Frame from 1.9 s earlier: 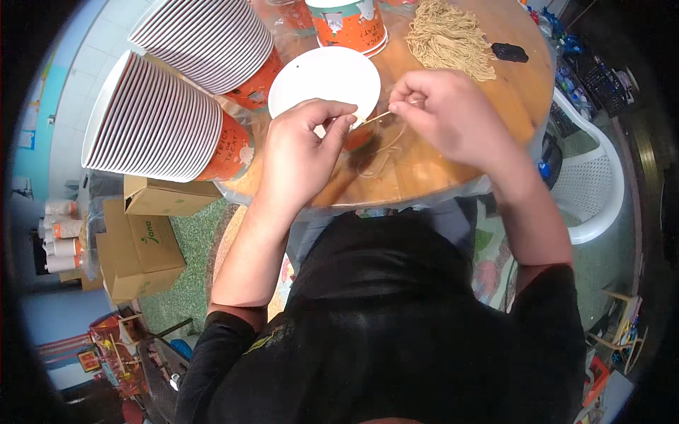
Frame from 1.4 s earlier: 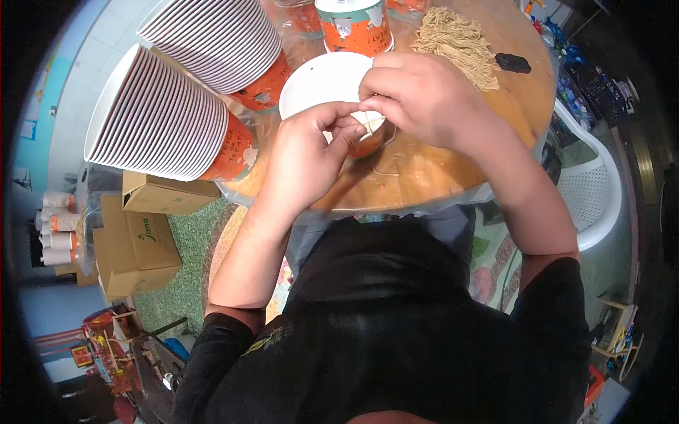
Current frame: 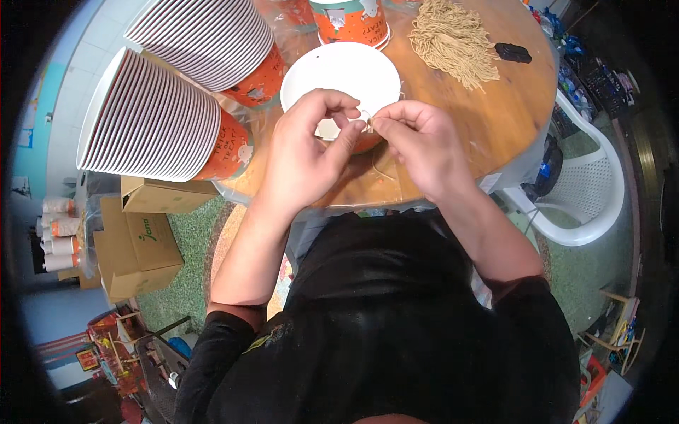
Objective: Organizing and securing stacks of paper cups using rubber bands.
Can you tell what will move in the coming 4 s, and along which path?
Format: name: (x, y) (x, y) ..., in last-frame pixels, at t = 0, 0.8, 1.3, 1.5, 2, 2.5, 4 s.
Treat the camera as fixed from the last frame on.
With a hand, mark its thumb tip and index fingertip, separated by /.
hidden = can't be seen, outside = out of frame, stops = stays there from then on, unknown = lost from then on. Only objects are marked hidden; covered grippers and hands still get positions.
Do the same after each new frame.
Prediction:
piece of tan twine: (375, 143) (373, 119) (371, 122) (374, 123) (374, 141) (375, 137) (378, 119)
left hand: (361, 119)/(352, 108) (359, 129)/(355, 124) (347, 142)/(354, 137) (359, 149)/(362, 136) (372, 109)/(369, 99) (373, 108)/(374, 95) (372, 104)/(370, 107)
right hand: (377, 120)/(372, 128) (380, 121)/(367, 111) (389, 99)/(388, 99) (387, 103)/(379, 100) (395, 128)/(394, 122) (377, 135)/(377, 129) (387, 120)/(388, 90)

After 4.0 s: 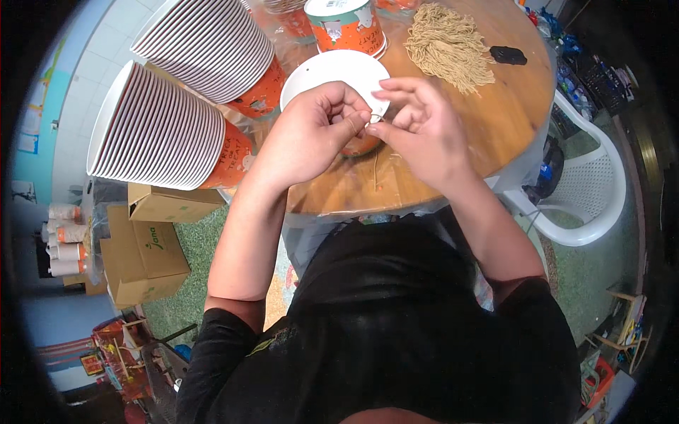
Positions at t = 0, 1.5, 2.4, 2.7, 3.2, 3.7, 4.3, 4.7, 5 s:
piece of tan twine: (375, 127) (380, 136) (376, 133) (378, 133) (381, 140) (382, 140) (385, 140) (395, 140) (398, 140)
left hand: (368, 112)/(366, 116) (367, 113)/(366, 112) (363, 108)/(362, 102) (362, 107)/(362, 101) (358, 106)/(359, 99) (367, 113)/(363, 99) (366, 110)/(365, 97) (364, 121)/(367, 110) (370, 129)/(373, 115)
right hand: (383, 127)/(383, 99) (377, 115)/(381, 108) (380, 116)/(381, 114) (380, 121)/(380, 115) (384, 123)/(385, 116) (382, 122)/(386, 114) (391, 116)/(396, 111) (417, 142)/(418, 132) (413, 151)/(408, 140)

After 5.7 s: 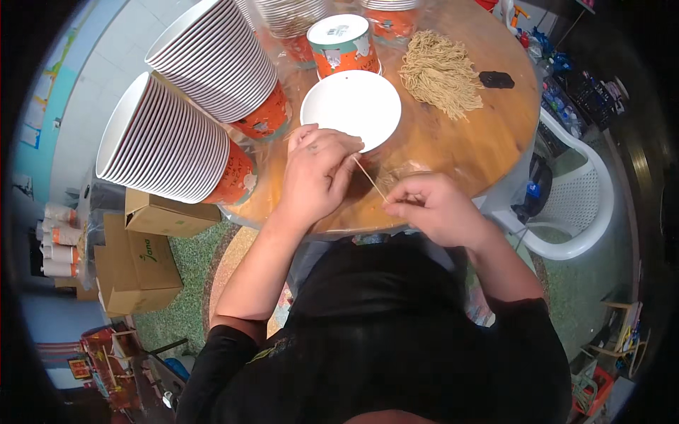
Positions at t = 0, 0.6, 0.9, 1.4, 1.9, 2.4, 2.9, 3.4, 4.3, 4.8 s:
orange paper bucket with white interior: (350, 114) (342, 128) (342, 129) (333, 144) (318, 146) (314, 146) (314, 146) (314, 146) (317, 140) (317, 140)
piece of tan twine: (377, 189) (389, 175) (401, 150) (386, 127) (378, 107) (352, 150) (349, 136) (353, 145) (370, 148) (370, 148)
left hand: (355, 157)/(358, 151) (290, 151)/(300, 136) (329, 188)/(314, 178) (289, 178)/(292, 159) (309, 194)/(319, 180) (372, 215)/(368, 191) (348, 219)/(361, 200) (345, 211)/(338, 204) (344, 158)/(349, 154) (343, 159)/(351, 155)
right hand: (392, 210)/(389, 208) (447, 197)/(451, 198) (461, 166)/(440, 170) (474, 133)/(447, 135) (445, 123)/(422, 119) (401, 160)/(378, 164) (387, 194)/(386, 149) (355, 216)/(353, 205) (370, 180)/(374, 178) (366, 180)/(371, 180)

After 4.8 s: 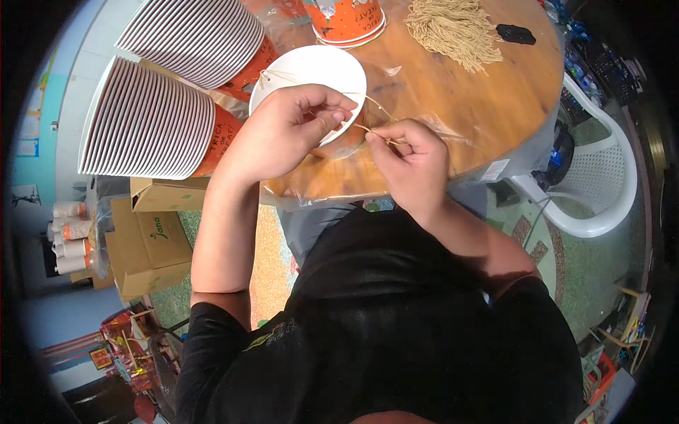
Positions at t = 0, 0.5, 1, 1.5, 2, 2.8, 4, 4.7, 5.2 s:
orange paper bucket with white interior: (310, 95) (310, 96) (312, 95) (307, 90) (309, 96) (309, 97) (320, 88) (324, 90) (325, 92)
piece of tan twine: (375, 102) (375, 102) (374, 100) (373, 93) (375, 91) (372, 76) (352, 108) (357, 114) (360, 119)
left hand: (342, 115)/(352, 110) (343, 118)/(351, 110) (343, 122)/(349, 116) (328, 108)/(326, 100) (342, 115)/(342, 105) (338, 121)/(340, 114) (348, 108)/(351, 107) (361, 134)/(349, 114) (358, 134)/(351, 128)
right hand: (371, 139)/(377, 138) (372, 137)/(374, 138) (364, 135)/(366, 135) (363, 132)/(367, 129) (355, 139)/(358, 133) (378, 117)/(375, 107) (357, 127)/(363, 112) (365, 119)/(364, 122) (365, 119)/(367, 123)

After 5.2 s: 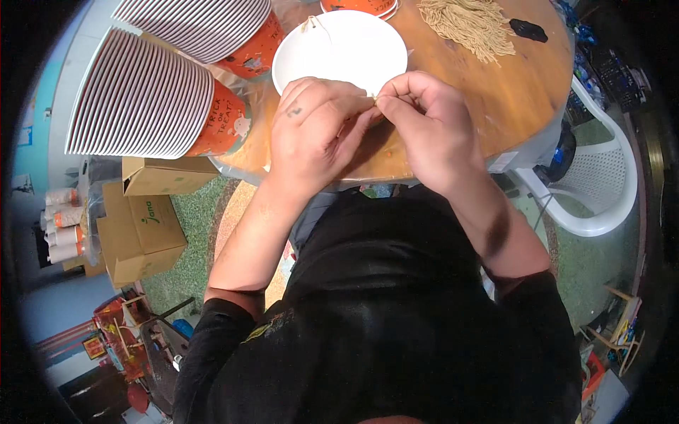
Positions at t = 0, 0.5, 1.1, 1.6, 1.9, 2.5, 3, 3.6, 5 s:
orange paper bucket with white interior: (339, 66) (338, 67) (341, 65) (348, 63) (345, 59) (346, 58) (347, 56) (352, 55) (346, 50)
piece of tan twine: (373, 98) (368, 101) (370, 94) (365, 87) (373, 81) (373, 79) (373, 77) stops
left hand: (370, 113)/(365, 105) (363, 107)/(354, 103) (358, 124)/(358, 115) (367, 97)/(353, 88) (368, 87)/(359, 77) (368, 82)/(360, 67) (370, 76)/(362, 65) (359, 81)/(356, 63) (368, 80)/(377, 53)
right hand: (379, 98)/(380, 103) (383, 91)/(380, 83) (389, 76)/(389, 75) (386, 78)/(375, 72) (390, 103)/(391, 96) (369, 110)/(368, 106) (369, 106)/(369, 102) (374, 88)/(375, 92) (374, 77)/(371, 83)

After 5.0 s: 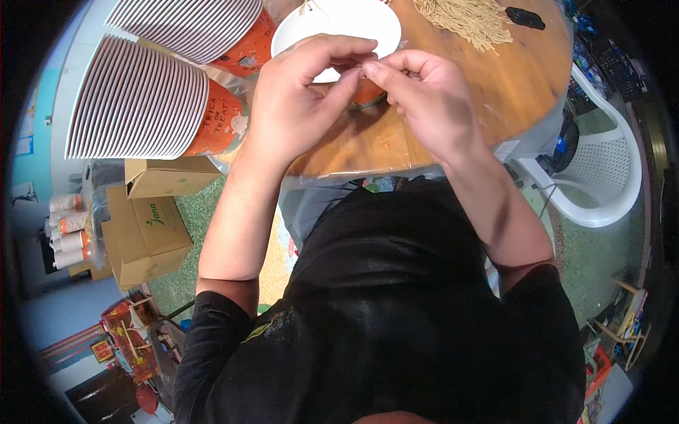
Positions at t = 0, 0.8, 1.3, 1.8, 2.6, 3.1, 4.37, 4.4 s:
orange paper bucket with white interior: (336, 42) (337, 40) (328, 42) (321, 43) (326, 38) (324, 43) (319, 55) (319, 56)
left hand: (360, 71)/(367, 43) (364, 67)/(369, 37) (357, 60)/(359, 38) (341, 54)/(341, 36) (356, 70)/(360, 36) (351, 70)/(352, 37) (371, 102)/(364, 89) (371, 102)/(363, 93)
right hand: (366, 68)/(364, 74) (382, 73)/(381, 66) (378, 68)/(376, 59) (369, 80)/(377, 56) (369, 72)/(373, 65) (389, 47)/(384, 53) (387, 75)/(380, 76) (386, 77)/(379, 77)

